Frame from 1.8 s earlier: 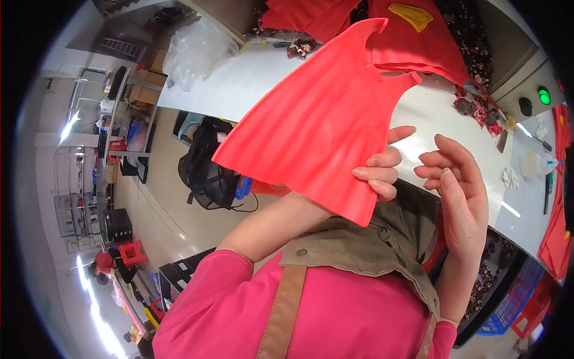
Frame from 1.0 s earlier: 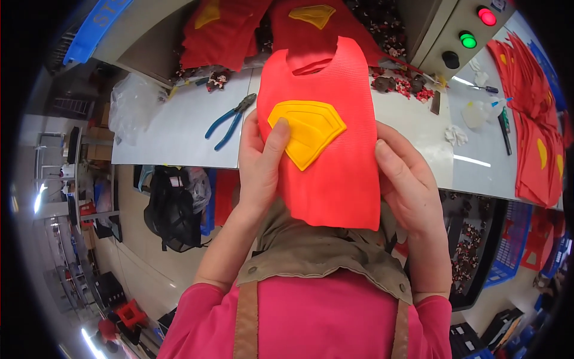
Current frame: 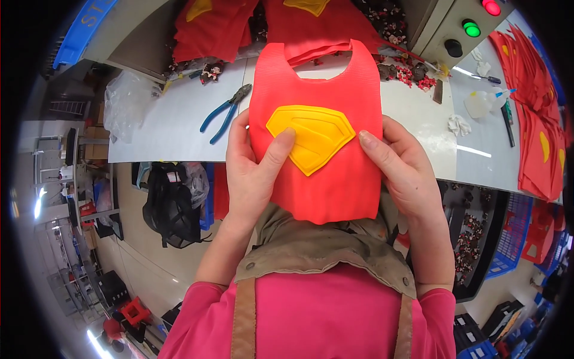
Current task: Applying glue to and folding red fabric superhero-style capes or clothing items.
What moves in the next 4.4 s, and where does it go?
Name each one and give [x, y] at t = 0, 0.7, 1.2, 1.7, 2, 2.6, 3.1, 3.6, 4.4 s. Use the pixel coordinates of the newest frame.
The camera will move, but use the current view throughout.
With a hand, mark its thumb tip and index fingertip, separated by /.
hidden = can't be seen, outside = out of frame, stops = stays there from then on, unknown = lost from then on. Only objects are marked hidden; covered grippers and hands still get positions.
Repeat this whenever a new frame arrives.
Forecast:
red cape with yellow emblem: [318, 139] [319, 152] [323, 158] [323, 158] [322, 158] [325, 153] [326, 155] [327, 156] [335, 158]
left hand: [288, 130]/[267, 107] [293, 131]/[273, 101] [296, 135]/[277, 103] [295, 136]/[277, 101] [295, 136]/[278, 103] [296, 137]/[278, 100] [293, 132]/[283, 104] [296, 135]/[284, 104] [305, 142]/[287, 100]
right hand: [366, 135]/[348, 119] [361, 140]/[348, 124] [357, 149]/[346, 132] [357, 148]/[347, 133] [356, 149]/[346, 134] [358, 151]/[350, 134] [366, 152]/[350, 144] [360, 146]/[349, 138] [369, 156]/[363, 144]

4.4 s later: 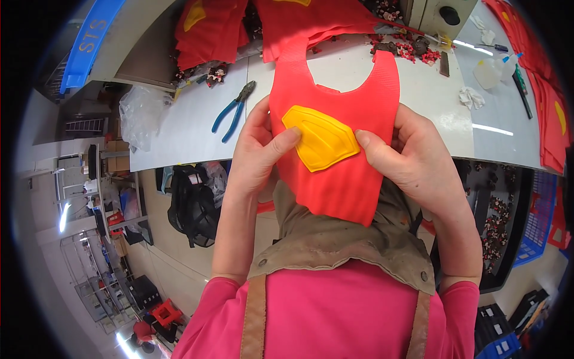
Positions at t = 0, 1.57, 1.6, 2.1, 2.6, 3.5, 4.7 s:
red cape with yellow emblem: [332, 142] [316, 155] [317, 156] [308, 142] [312, 143] [308, 148] [304, 147]
left hand: [300, 130]/[282, 92] [270, 131]/[272, 103] [268, 129]/[271, 102] [255, 105]/[257, 81] [262, 112]/[260, 89] [286, 117]/[291, 90] [270, 105]/[287, 88]
right hand: [363, 135]/[359, 124] [352, 164]/[359, 149] [352, 164]/[358, 148] [351, 137]/[355, 126] [358, 156]/[358, 142] [340, 138]/[327, 135] [333, 126]/[318, 114]

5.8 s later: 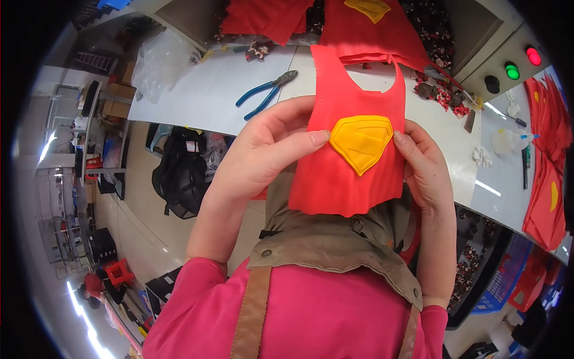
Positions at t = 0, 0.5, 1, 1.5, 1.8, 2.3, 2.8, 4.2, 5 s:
red cape with yellow emblem: [354, 144] [356, 146] [355, 147] [359, 147] [351, 148] [343, 155] [344, 155] [359, 179] [343, 207]
left hand: [322, 131]/[327, 100] [324, 133]/[324, 94] [326, 131]/[327, 96] [314, 115]/[321, 105] [319, 119]/[321, 102] [312, 111]/[314, 104] [314, 108]/[324, 109] [376, 150]/[376, 130] [364, 185]/[377, 166]
right hand: [399, 133]/[388, 121] [399, 133]/[386, 120] [400, 132]/[388, 119] [411, 135]/[401, 123] [403, 138]/[393, 125] [371, 151]/[372, 119] [375, 145]/[373, 113] [388, 166]/[404, 136] [400, 207]/[407, 193]

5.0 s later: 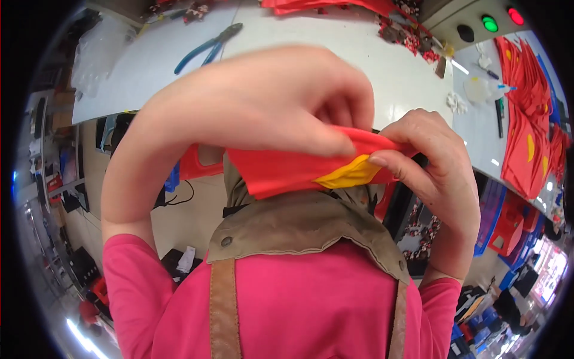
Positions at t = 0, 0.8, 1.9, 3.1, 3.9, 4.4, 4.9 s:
red cape with yellow emblem: [314, 166] [302, 146] [307, 141] [320, 166] [314, 178] [310, 180] [317, 175]
white glue bottle with blue needle tip: [491, 90] [491, 90] [491, 90] [491, 90] [491, 90] [492, 90] [523, 151]
left hand: [338, 135]/[350, 112] [301, 171]/[304, 138] [309, 153]/[299, 92] [305, 187]/[315, 137] [309, 177]/[308, 177] [319, 176]/[320, 176] [340, 169]/[347, 170]
right hand: [381, 158]/[388, 142] [344, 173]/[342, 151] [346, 171]/[342, 148] [340, 168]/[343, 149] [497, 114]/[505, 112] [497, 95]/[487, 89] [524, 150]/[526, 137]

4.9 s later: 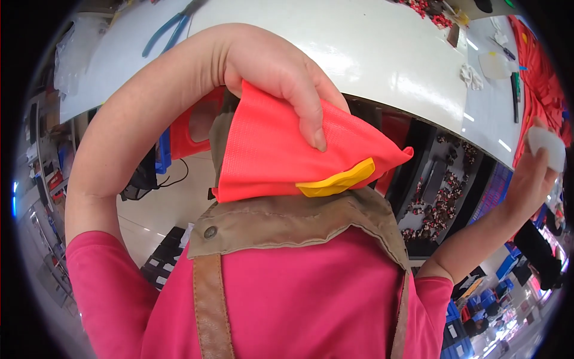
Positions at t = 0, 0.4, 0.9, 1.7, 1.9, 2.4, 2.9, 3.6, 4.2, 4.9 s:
red cape with yellow emblem: [300, 157] [313, 156] [314, 155] [310, 155] [312, 156] [309, 157] [297, 158] [298, 158] [299, 158] [305, 152]
white glue bottle with blue needle tip: [545, 149] [473, 182] [451, 168] [447, 168] [451, 172] [449, 170] [434, 155] [448, 146] [447, 139] [510, 113]
left hand: [327, 152]/[340, 149] [346, 158]/[354, 153] [345, 155]/[352, 151] [343, 156]/[349, 153] [342, 156]/[348, 153] [339, 156]/[345, 151] [321, 149]/[334, 145] unknown
right hand: [544, 146]/[546, 131] [452, 215]/[468, 157] [434, 194]/[445, 154] [430, 204]/[441, 153] [431, 206]/[444, 156] [428, 202]/[443, 152] [414, 195]/[429, 145] [418, 195]/[435, 132] [431, 179]/[440, 129] [505, 114]/[509, 111]

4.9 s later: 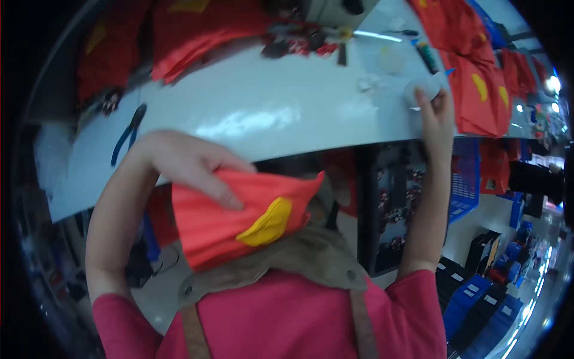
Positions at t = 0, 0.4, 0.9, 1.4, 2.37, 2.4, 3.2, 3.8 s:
red cape with yellow emblem: [242, 217] [241, 216] [242, 169] [245, 163] [245, 127] [246, 127] [248, 133] [256, 130]
left hand: [242, 212]/[256, 202] [251, 210]/[253, 203] [179, 142]/[217, 124] [234, 185]/[244, 165] [265, 175]/[282, 149] [268, 176]/[284, 149] [275, 178]/[287, 149] [280, 178]/[292, 147]
right hand: [422, 93]/[427, 87] [409, 117]/[433, 87] [290, 206]/[276, 159] [283, 195]/[276, 155] [297, 137]/[307, 108] [297, 136]/[307, 107] [332, 155]/[303, 132] [399, 116]/[405, 99]

